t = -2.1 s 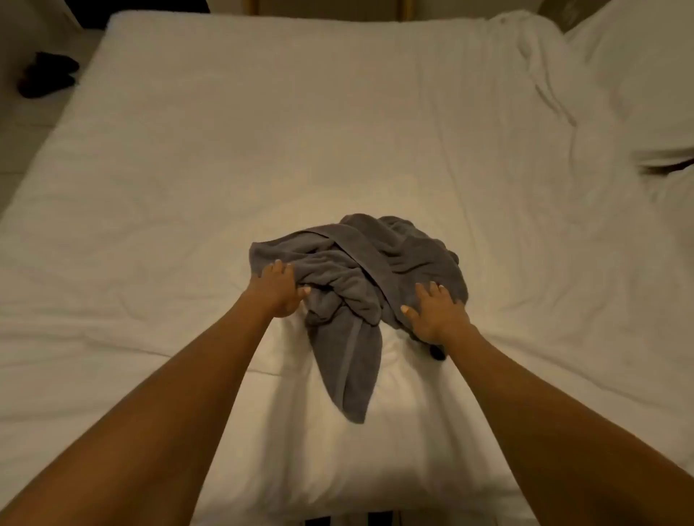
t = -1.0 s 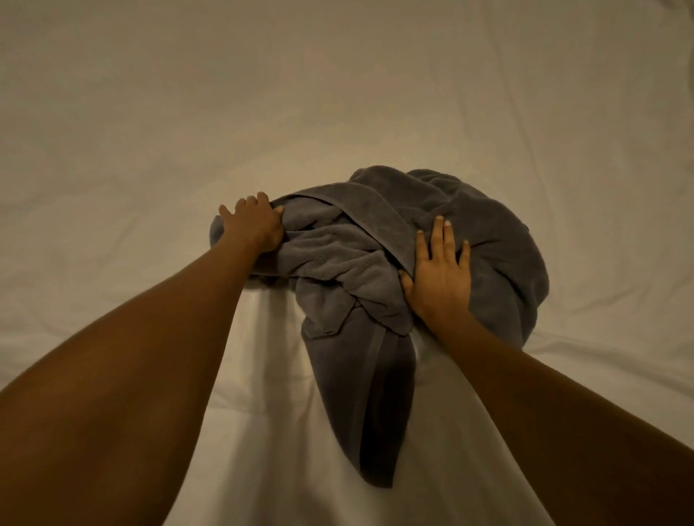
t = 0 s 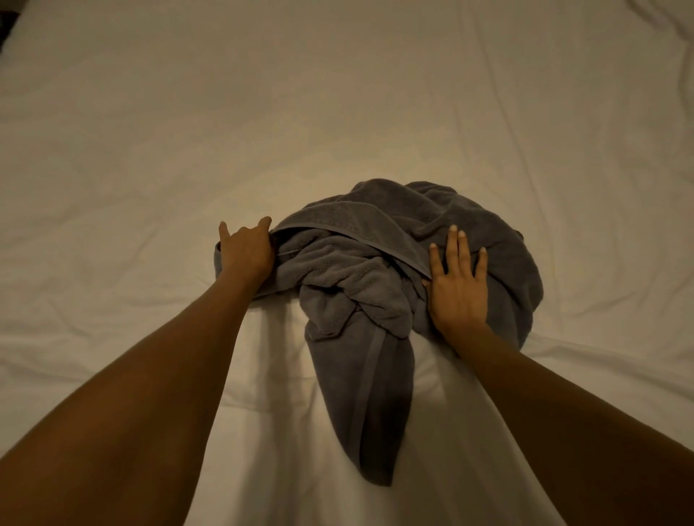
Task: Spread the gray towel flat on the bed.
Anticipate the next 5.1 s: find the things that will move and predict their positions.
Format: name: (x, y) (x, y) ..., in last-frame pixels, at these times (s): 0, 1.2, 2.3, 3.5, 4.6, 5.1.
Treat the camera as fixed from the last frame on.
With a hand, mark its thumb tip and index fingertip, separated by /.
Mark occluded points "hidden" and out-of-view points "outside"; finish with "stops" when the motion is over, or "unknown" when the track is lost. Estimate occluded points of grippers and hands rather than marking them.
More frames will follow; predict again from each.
gray towel: (382, 277) (438, 276) (425, 276) (388, 294) outside (353, 238)
left hand: (268, 235)/(265, 223) (262, 248)/(218, 173) (221, 251)/(204, 189) (296, 289)/(268, 253) unknown
right hand: (420, 276)/(437, 237) outside outside (559, 281)/(563, 231) unknown

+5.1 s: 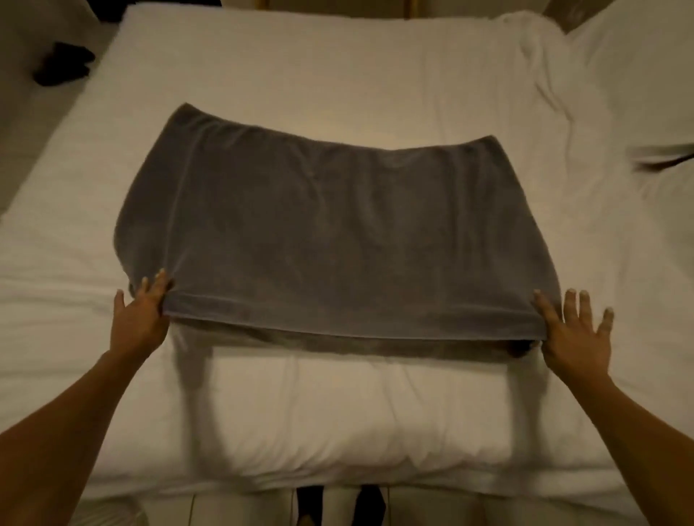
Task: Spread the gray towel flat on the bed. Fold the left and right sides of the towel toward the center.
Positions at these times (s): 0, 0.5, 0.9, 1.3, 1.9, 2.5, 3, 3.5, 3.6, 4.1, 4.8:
gray towel: (338, 239) (335, 235) (334, 234) (334, 233) (338, 256) (320, 265) (296, 282) (296, 282) (296, 282) (385, 278) (420, 271)
left hand: (162, 309)/(165, 275) (242, 347)/(247, 313) (244, 349)/(239, 323) (229, 364)/(221, 337) (216, 435)/(207, 400) (262, 432)/(258, 388) (406, 374)/(396, 346) (494, 311)/(489, 285) (512, 296)/(508, 271) (508, 281)/(515, 268) (533, 297)/(540, 288)
right hand: (533, 332)/(543, 291) (473, 372)/(470, 335) (451, 358)/(454, 327) (468, 370)/(467, 334) (480, 437)/(486, 398) (470, 453)/(483, 412) (526, 390)/(545, 373) (529, 359)/(540, 351) (526, 357)/(538, 351) (531, 367)/(540, 353) (602, 415)/(614, 406)

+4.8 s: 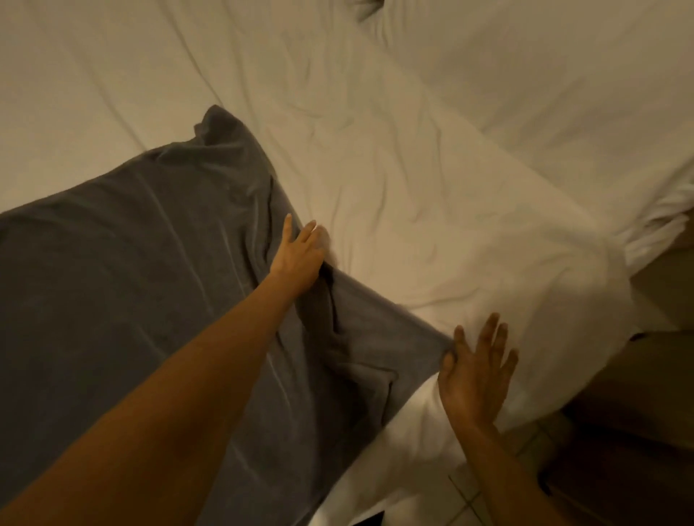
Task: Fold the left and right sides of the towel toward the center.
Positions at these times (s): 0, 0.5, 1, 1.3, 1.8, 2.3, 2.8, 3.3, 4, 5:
gray towel: (119, 342) (176, 301) (222, 277) (146, 273) (146, 273) (146, 273) (168, 277) (97, 327) (120, 333) (203, 280)
left hand: (313, 260)/(321, 240) (348, 245)/(351, 227) (409, 215)/(412, 194) (406, 256)/(392, 222) (306, 198)/(300, 168) (244, 146)/(242, 118) (253, 157)/(252, 143) (188, 229)/(186, 203) (223, 205)/(222, 183) (257, 88)/(258, 81)
right hand: (450, 354)/(460, 330) (462, 349)/(477, 325) (503, 336)/(531, 306) (456, 323)/(467, 294) (389, 251)/(399, 223) (324, 182)/(330, 157) (318, 182)/(323, 171) (292, 247)/(296, 236) (290, 241)/(298, 217) (345, 143)/(356, 137)

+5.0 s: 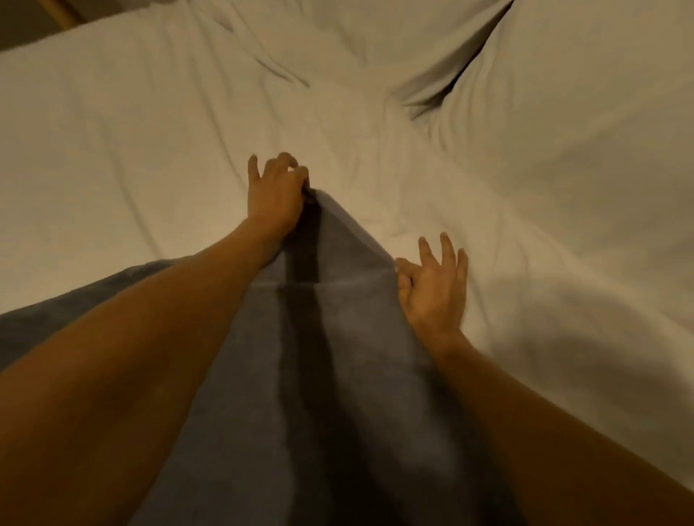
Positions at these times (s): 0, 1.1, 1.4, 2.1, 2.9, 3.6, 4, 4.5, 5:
gray towel: (201, 423) (115, 506) (115, 506) (115, 506) (115, 506) outside outside outside outside
left hand: (299, 190)/(300, 182) (314, 346)/(299, 309) (259, 480)/(242, 423) outside outside outside unknown
right hand: (404, 260)/(413, 248) (373, 392)/(389, 350) (342, 513)/(358, 452) outside outside outside unknown

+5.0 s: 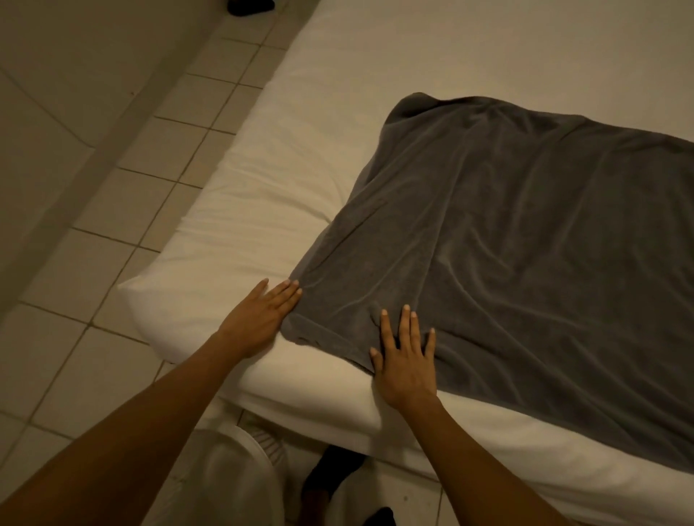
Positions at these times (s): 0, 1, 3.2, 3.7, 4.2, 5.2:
gray towel: (553, 271) (553, 271) (527, 262) (538, 257) (575, 251) outside
left hand: (278, 309)/(301, 282) (338, 165)/(358, 146) (378, 195)/(388, 164) (376, 147)/(391, 127) (398, 116)/(414, 102) (611, 119)/(654, 75)
right hand: (372, 343)/(388, 307) (302, 234)/(322, 213) unknown

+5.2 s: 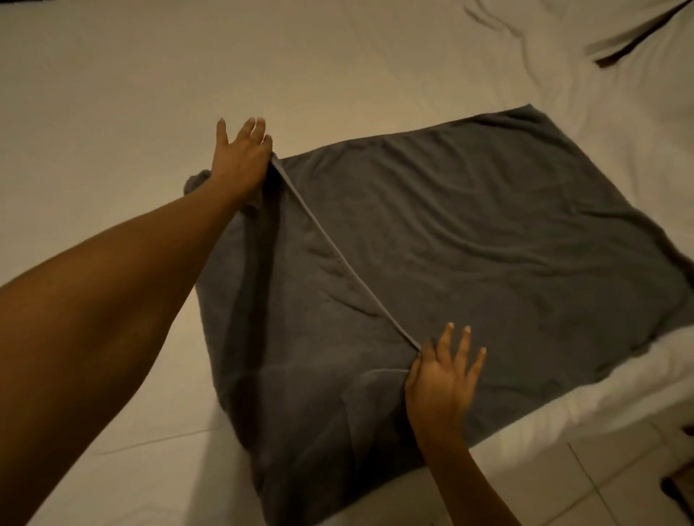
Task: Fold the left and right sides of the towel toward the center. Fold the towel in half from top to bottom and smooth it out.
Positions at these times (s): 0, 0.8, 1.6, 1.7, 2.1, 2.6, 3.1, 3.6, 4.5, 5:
gray towel: (418, 282) (495, 262) (506, 233) (506, 227) (515, 213) (516, 222) (509, 226) (523, 216) (543, 233) (553, 244)
left hand: (261, 184)/(265, 134) (444, 152)/(459, 109) (515, 136)/(530, 104) (532, 121)/(534, 109) (561, 93)/(554, 89) (569, 138)/(565, 112) (565, 158)/(556, 137) (572, 133)/(561, 109) (639, 259)/(609, 241) (661, 283)/(639, 281)
right hand: (420, 370)/(429, 358) (625, 293)/(616, 297) (681, 261)/(679, 252) (689, 249)/(687, 239) (689, 234)/(684, 229) (678, 237)/(686, 227) (676, 238)/(666, 235) (668, 238)/(659, 235) (675, 252)/(661, 242) (675, 255)/(669, 255)

